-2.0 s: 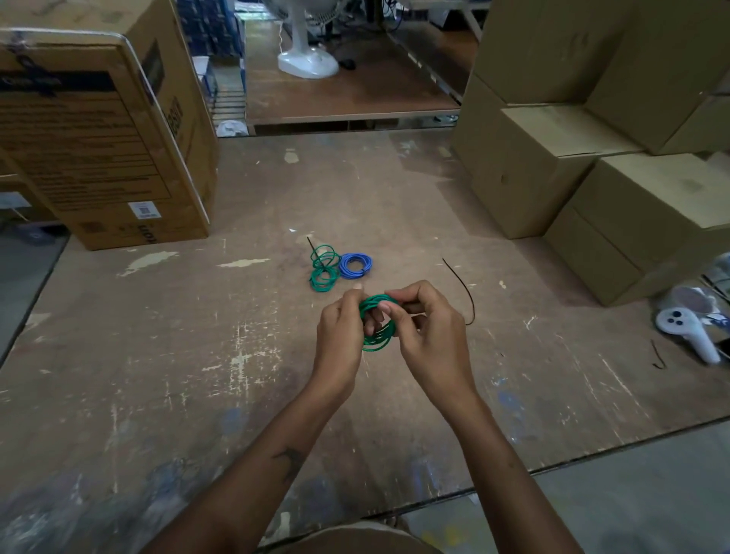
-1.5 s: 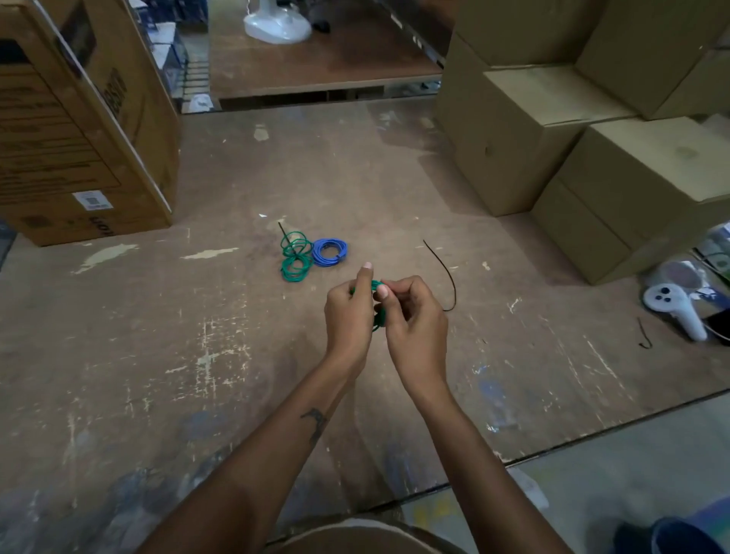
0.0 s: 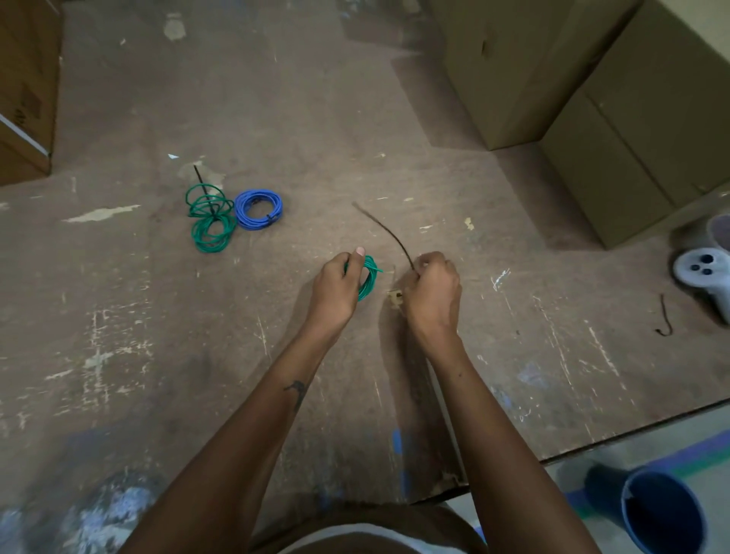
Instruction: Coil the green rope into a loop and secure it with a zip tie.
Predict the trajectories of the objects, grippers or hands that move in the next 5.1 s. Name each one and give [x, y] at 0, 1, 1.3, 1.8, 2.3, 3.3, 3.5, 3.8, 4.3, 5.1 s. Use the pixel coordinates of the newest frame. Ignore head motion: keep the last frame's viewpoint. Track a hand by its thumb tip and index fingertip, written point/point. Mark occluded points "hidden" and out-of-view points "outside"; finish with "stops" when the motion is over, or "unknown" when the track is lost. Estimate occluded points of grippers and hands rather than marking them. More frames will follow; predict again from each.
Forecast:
green rope coil: [366, 278] [232, 330] [184, 378] [117, 461] [95, 465] [66, 422] [75, 427] [51, 434] [45, 442] [60, 436]
black zip tie: [396, 239] [274, 290] [182, 423] [130, 482] [149, 401] [151, 437] [152, 449] [130, 443] [153, 422] [174, 415]
left hand: [361, 245]/[359, 281] [201, 292]/[232, 327] [165, 340]/[171, 377] [99, 384]/[115, 418] [87, 391]/[68, 433] [56, 390]/[75, 406] [65, 397]/[91, 405] [48, 404]/[78, 402] [47, 412]/[75, 407] [72, 408]/[95, 407]
right hand: [418, 277]/[419, 267] [240, 334]/[231, 328] [164, 385]/[162, 366] [103, 428]/[97, 406] [79, 445]/[87, 429] [80, 422]/[48, 394] [72, 423]/[70, 389] [48, 433]/[40, 400] [39, 434]/[35, 416] [69, 427]/[69, 416]

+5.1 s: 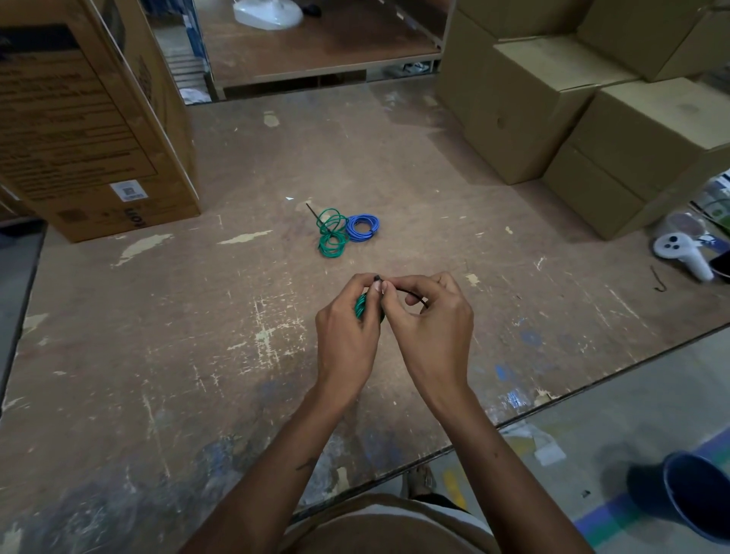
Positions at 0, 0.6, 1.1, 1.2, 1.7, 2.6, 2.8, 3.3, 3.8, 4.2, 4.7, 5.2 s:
green rope coil: [363, 305] [363, 304] [363, 303] [363, 303] [361, 306] [355, 298] [362, 301] [368, 310] [373, 311] [377, 310] [387, 317] [396, 320]
black zip tie: [415, 297] [414, 297] [413, 297] [414, 297] [412, 300] [386, 326] [390, 324] [391, 313] [392, 293] [392, 285] [401, 291] [410, 288]
left hand: [374, 284]/[382, 286] [374, 284]/[379, 285] [373, 286]/[379, 285] [373, 285]/[379, 286] [372, 288]/[377, 288] [361, 277]/[368, 279] [370, 282]/[374, 283] [381, 290]/[387, 288] [382, 288]/[387, 286] [385, 288]/[396, 286] [396, 296]/[404, 298] [404, 299]/[414, 298]
right hand: [387, 286]/[386, 280] [385, 284]/[385, 281] [383, 287]/[384, 284] [385, 287]/[386, 283] [381, 289]/[383, 285] [385, 283]/[386, 285] [386, 278]/[388, 281] [390, 280]/[390, 284] [398, 288]/[397, 295] [400, 292]/[405, 294] [417, 296]/[416, 291] [417, 297]/[423, 285]

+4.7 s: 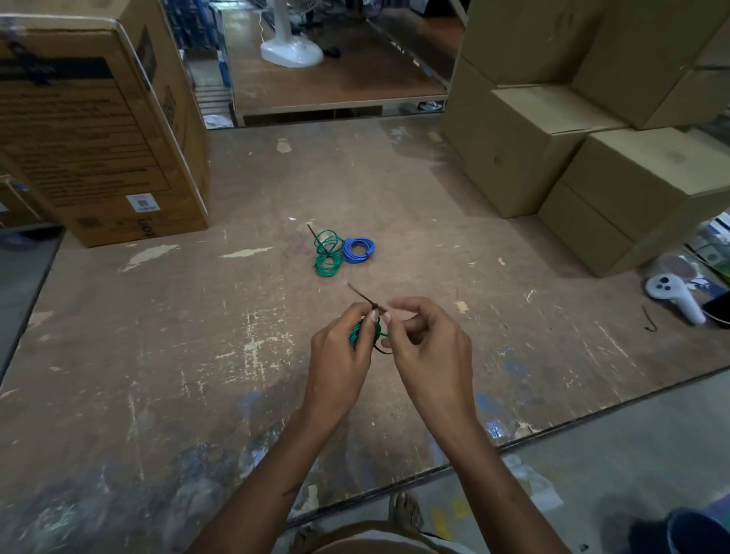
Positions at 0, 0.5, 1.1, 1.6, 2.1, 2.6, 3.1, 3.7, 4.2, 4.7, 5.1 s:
green rope coil: [362, 332] [370, 336] [387, 331] [405, 360] [376, 348] [351, 344] [307, 311] [300, 275] stops
black zip tie: [375, 308] [385, 306] [398, 294] [408, 279] [379, 263] [355, 245] [316, 241] [296, 246] [293, 241] stops
left hand: [372, 313]/[379, 316] [379, 317]/[389, 316] [398, 314]/[405, 306] [398, 329]/[417, 337] [381, 320]/[387, 328] [351, 318]/[344, 332] [295, 291]/[298, 289] [288, 275]/[289, 277] [289, 276]/[289, 281] [295, 281]/[291, 274] [299, 289]/[295, 280]
right hand: [390, 313]/[389, 309] [390, 315]/[396, 304] [406, 297]/[397, 303] [406, 275]/[401, 280] [380, 258]/[374, 261] [342, 291]/[333, 290] [307, 286]/[308, 267] [307, 265]/[305, 256] [300, 286]/[311, 271] stops

